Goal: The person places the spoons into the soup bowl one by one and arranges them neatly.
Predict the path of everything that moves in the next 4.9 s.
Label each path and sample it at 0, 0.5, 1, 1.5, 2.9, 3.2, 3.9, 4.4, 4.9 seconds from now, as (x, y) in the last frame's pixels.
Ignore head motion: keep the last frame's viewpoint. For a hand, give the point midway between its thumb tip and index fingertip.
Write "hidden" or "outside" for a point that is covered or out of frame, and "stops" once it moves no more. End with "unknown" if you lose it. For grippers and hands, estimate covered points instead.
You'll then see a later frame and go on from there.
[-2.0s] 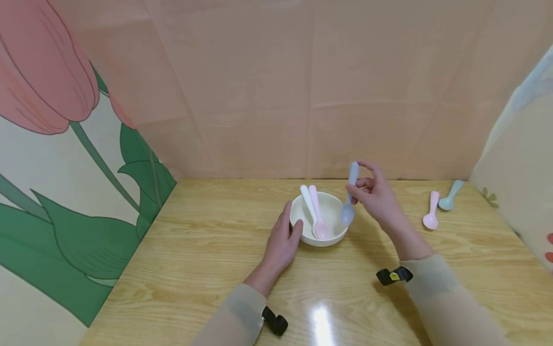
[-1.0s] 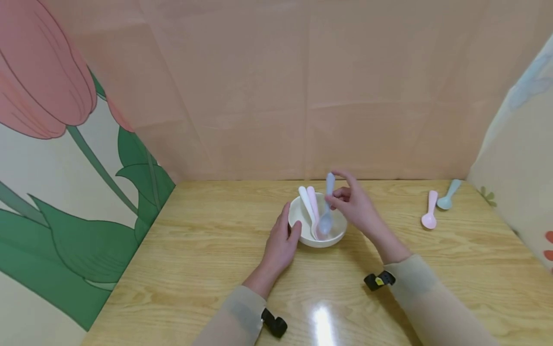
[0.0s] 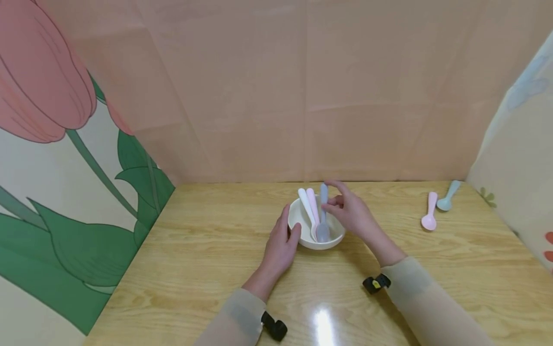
right hand: (334, 193) (331, 194) (331, 195) (331, 198) (330, 199) (333, 197) (346, 184) (364, 180) (386, 175)

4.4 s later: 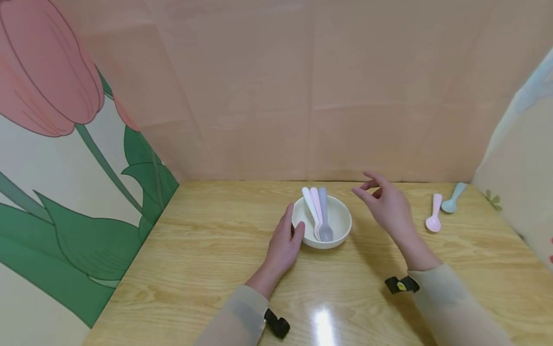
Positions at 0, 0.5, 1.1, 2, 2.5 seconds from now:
right hand: (369, 180) (391, 175) (414, 171) (452, 176) (461, 185)

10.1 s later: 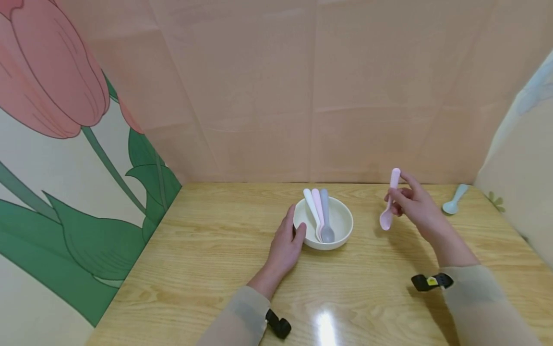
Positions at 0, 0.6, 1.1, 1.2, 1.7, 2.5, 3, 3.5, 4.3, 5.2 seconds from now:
pink plastic spoon: (391, 200) (375, 198) (360, 195) (355, 194) (342, 198) (337, 206) (334, 211) (333, 213) (332, 216) (329, 216)
right hand: (402, 180) (389, 175) (373, 173) (368, 172) (355, 176) (348, 184) (345, 190) (344, 192) stops

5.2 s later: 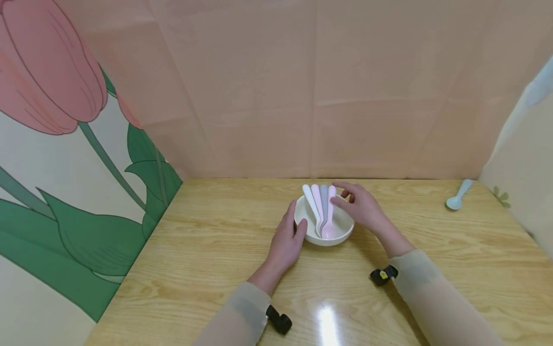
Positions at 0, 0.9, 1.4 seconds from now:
right hand: (342, 192) (351, 184) (365, 179)

